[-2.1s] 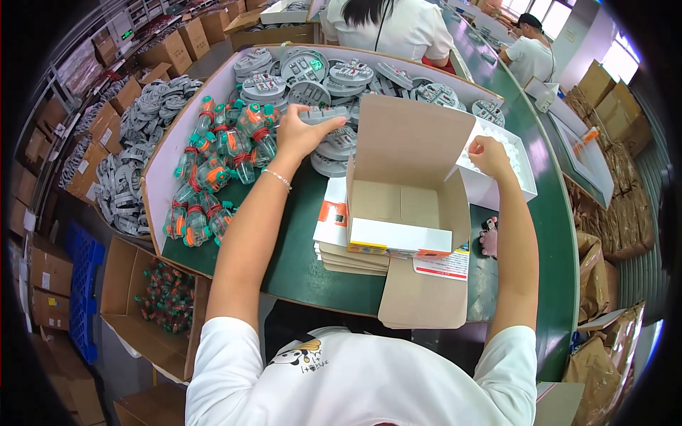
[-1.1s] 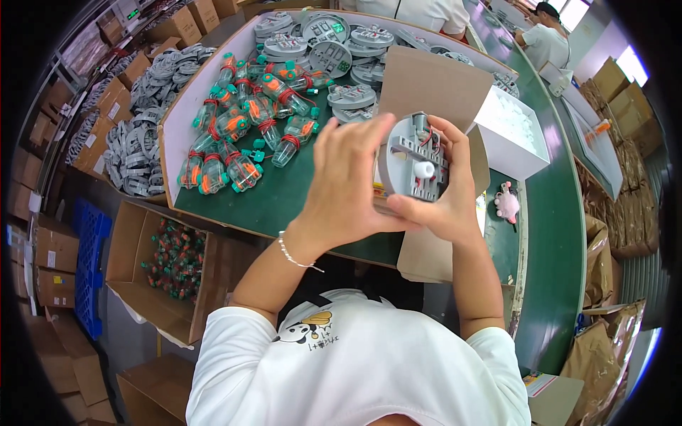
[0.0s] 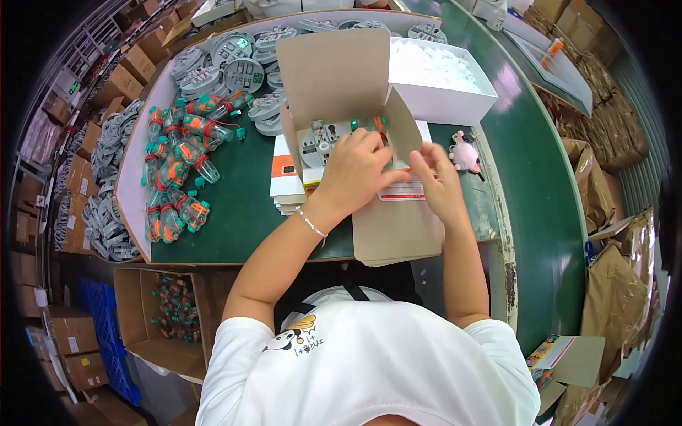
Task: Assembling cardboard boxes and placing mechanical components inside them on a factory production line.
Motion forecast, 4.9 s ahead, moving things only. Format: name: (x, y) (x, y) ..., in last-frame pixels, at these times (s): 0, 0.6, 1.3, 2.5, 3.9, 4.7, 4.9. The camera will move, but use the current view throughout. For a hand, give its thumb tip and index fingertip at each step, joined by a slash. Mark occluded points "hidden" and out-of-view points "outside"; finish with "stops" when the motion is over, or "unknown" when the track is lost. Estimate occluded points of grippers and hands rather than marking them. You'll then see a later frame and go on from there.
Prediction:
printed cardboard toy box: (346, 128) (452, 127) (523, 281) stops
printed cardboard toy box: (285, 167) (285, 167) (352, 175) (332, 148) (336, 160) (338, 169) (337, 171)
clear toy with orange and green parts: (370, 130) (465, 134) hidden (517, 293) stops
left hand: (392, 169)/(391, 148) (285, 167)/(262, 158) (287, 195)/(266, 183) (286, 193)/(249, 148) (294, 159)/(268, 113) (312, 142)/(310, 127) (315, 141)/(307, 121)
right hand: (411, 156)/(413, 149) (501, 181)/(489, 191) (511, 184)/(519, 176) (434, 182)/(439, 187) (372, 132)/(381, 88) (340, 163)/(361, 146) (339, 165)/(358, 149)

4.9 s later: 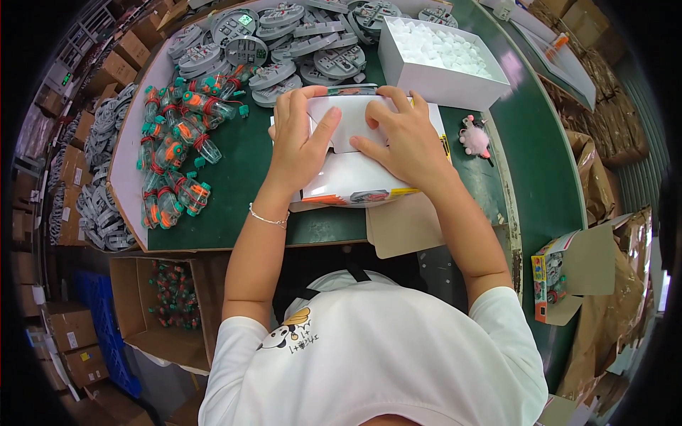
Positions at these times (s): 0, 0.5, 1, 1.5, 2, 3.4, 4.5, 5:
printed cardboard toy box: (354, 149) (359, 145) (357, 99) (355, 123) (353, 127) (337, 104) stops
round gray mechanical base: hidden hidden hidden (269, 78) (269, 78) (258, 60) (314, 147) (330, 128)
small white plastic cap: hidden hidden hidden hidden hidden hidden (337, 148) (333, 123)
left hand: (334, 116)/(324, 95) (344, 192)/(350, 98) (328, 161)/(252, 122) (336, 184)/(329, 172) (341, 182)/(331, 173) (276, 67)/(233, 59) (340, 186)/(292, 119) (248, 125)/(246, 94)
right hand: (357, 143)/(378, 126) (383, 109)/(389, 105) (396, 156)/(380, 130) (390, 173)/(380, 161) (359, 177)/(357, 172) (434, 43)/(437, 35) (309, 199)/(320, 106) (323, 158)/(333, 101)

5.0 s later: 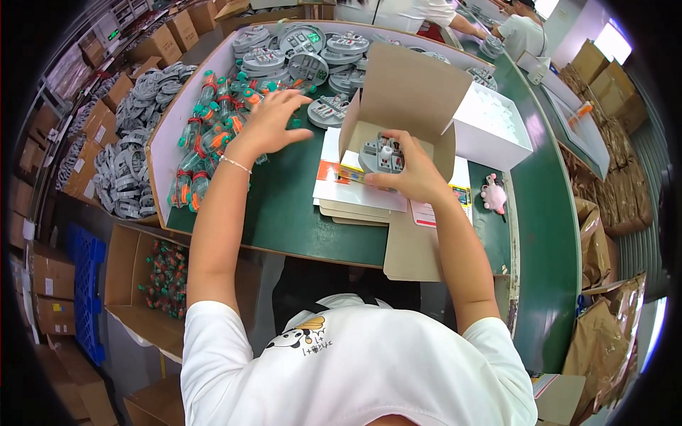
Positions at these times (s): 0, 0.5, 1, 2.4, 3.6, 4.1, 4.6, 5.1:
printed cardboard toy box: (403, 144) (403, 144) (403, 144) (428, 155) (566, 286) stops
round gray mechanical base: (383, 157) (379, 158) (555, 274) stops
clear toy with orange and green parts: (259, 103) (259, 91) (438, 146) (556, 298) stops
left hand: (309, 134)/(313, 105) (261, 100)/(262, 85) (431, 162)/(432, 145) (435, 190)/(408, 148) (340, 189)/(319, 160) (340, 190)/(318, 160) (339, 187)/(310, 150) (345, 118)/(309, 108)
right hand: (373, 180)/(389, 134) (362, 184)/(381, 137) (434, 203)/(442, 188) (446, 182)/(442, 190) (511, 180)/(515, 165) (385, 128)/(392, 121) (453, 101)/(465, 94) (409, 146)/(412, 138)

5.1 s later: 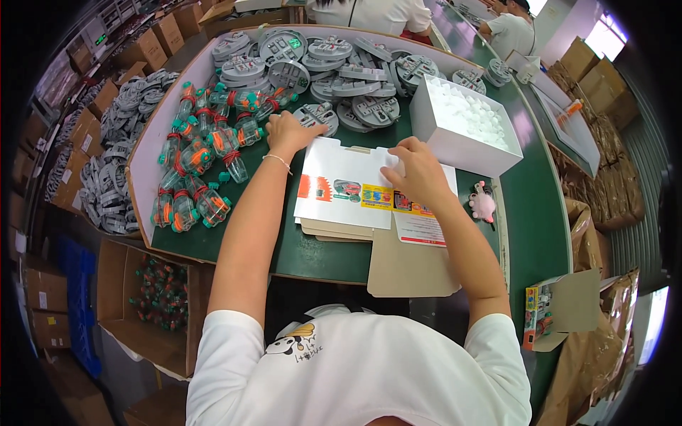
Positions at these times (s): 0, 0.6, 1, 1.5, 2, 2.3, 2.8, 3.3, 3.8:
printed cardboard toy box: (380, 197) (380, 197) (380, 197) (380, 197) (380, 197) (380, 197) (380, 199) (379, 205) (398, 167)
round gray mechanical base: (317, 119) (314, 119) (295, 104) (350, 149) (345, 171) (367, 183) (464, 95) (458, 119) (458, 119)
small white plastic cap: hidden (446, 107) (441, 89) (365, 163) (359, 185) (383, 186) (467, 100) hidden hidden
small white plastic cap: (391, 160) hidden hidden hidden hidden hidden (377, 145) hidden hidden
left hand: (323, 130)/(285, 120) (327, 140)/(289, 114) (292, 105)/(288, 100) (343, 163)/(335, 138) (342, 187)/(333, 166) (358, 203)/(345, 173) (321, 207)/(300, 181) (303, 199)/(300, 171) (325, 236)/(309, 157)
right hand: (390, 161)/(393, 151) (441, 114)/(444, 108) (443, 96)/(445, 88) (375, 171)/(365, 147) (358, 207)/(368, 158) (349, 224)/(386, 137) (433, 114)/(478, 92) (417, 145)/(431, 135) (477, 216)/(481, 215)

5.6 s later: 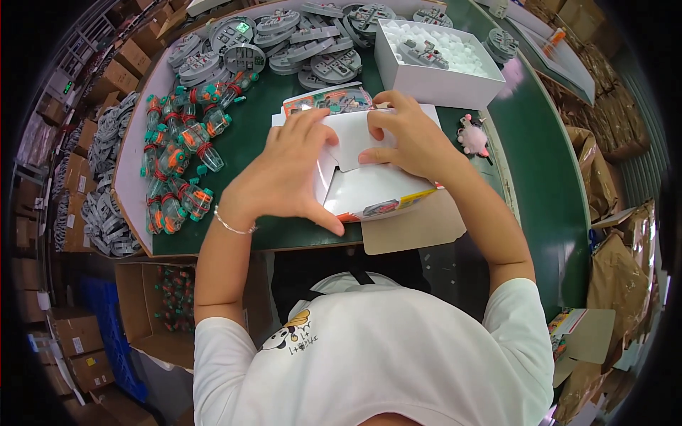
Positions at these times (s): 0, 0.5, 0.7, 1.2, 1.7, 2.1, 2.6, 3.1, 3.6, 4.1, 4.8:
printed cardboard toy box: (362, 160) (342, 134) (347, 82) (342, 140) (345, 140) (342, 125) stops
round gray mechanical base: (423, 53) (423, 53) (423, 53) (423, 53) (423, 53) (423, 53) (426, 50) (428, 52) (332, 147) stops
small white plastic cap: (245, 67) (245, 67) (245, 67) (245, 67) (245, 67) (245, 67) (245, 67) (245, 67) (249, 74) (253, 81) hidden
left hand: (335, 223)/(333, 139) (333, 213)/(294, 111) (355, 204)/(276, 107) (335, 199)/(329, 183) (330, 195)/(318, 196) (319, 197)/(306, 165) (247, 73)/(234, 55) (257, 65)/(230, 49) (264, 92)/(263, 89) (244, 84)/(242, 77) (198, 104)/(196, 89)
right hand: (364, 161)/(382, 140) (427, 106)/(426, 79) (404, 168)/(398, 124) (368, 187)/(353, 175) (351, 176)/(349, 170) (347, 127)/(351, 122) (407, 60)/(430, 40) (415, 53)/(439, 36) (331, 193)/(327, 103) (321, 159)/(330, 99) (463, 51)/(469, 45)

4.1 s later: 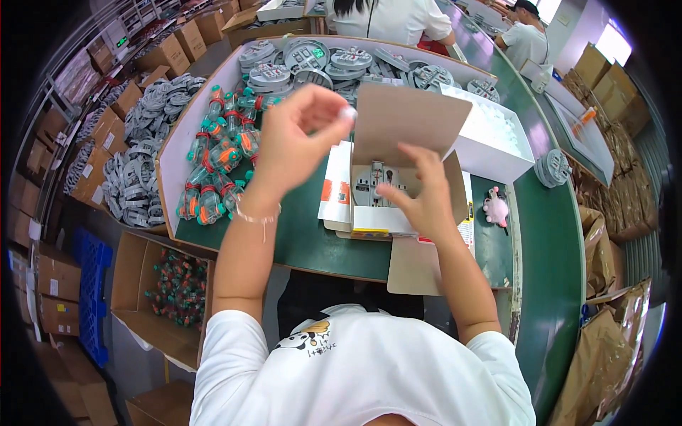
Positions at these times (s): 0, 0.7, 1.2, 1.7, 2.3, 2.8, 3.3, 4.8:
printed cardboard toy box: (407, 179) (407, 179) (407, 179) (407, 179) (407, 179) (401, 176) (401, 177) (491, 179)
round gray mechanical base: (378, 186) (378, 186) (378, 186) (378, 186) (378, 186) (378, 186) (378, 186) (459, 173)
clear toy with orange and green parts: (263, 139) (263, 139) (260, 107) (277, 78) (409, 172) (421, 180) (423, 193) (494, 194)
small white plastic cap: (378, 191) (378, 191) (378, 191) (378, 191) (378, 191) (378, 191) (378, 191) (473, 177)
left hand: (349, 116)/(346, 108) (271, 111)/(273, 97) (268, 103)/(272, 92) (288, 100)/(270, 77) (412, 206)/(399, 168) (392, 235)/(405, 225) (394, 236)/(407, 229) (344, 218)/(345, 212)
right hand: (383, 196)/(401, 149) (506, 129)/(512, 124) (477, 180)/(481, 168) (454, 219)/(457, 208) (409, 208)/(434, 200) (421, 203)/(426, 196) (438, 226)/(435, 223) (507, 234)/(493, 244)

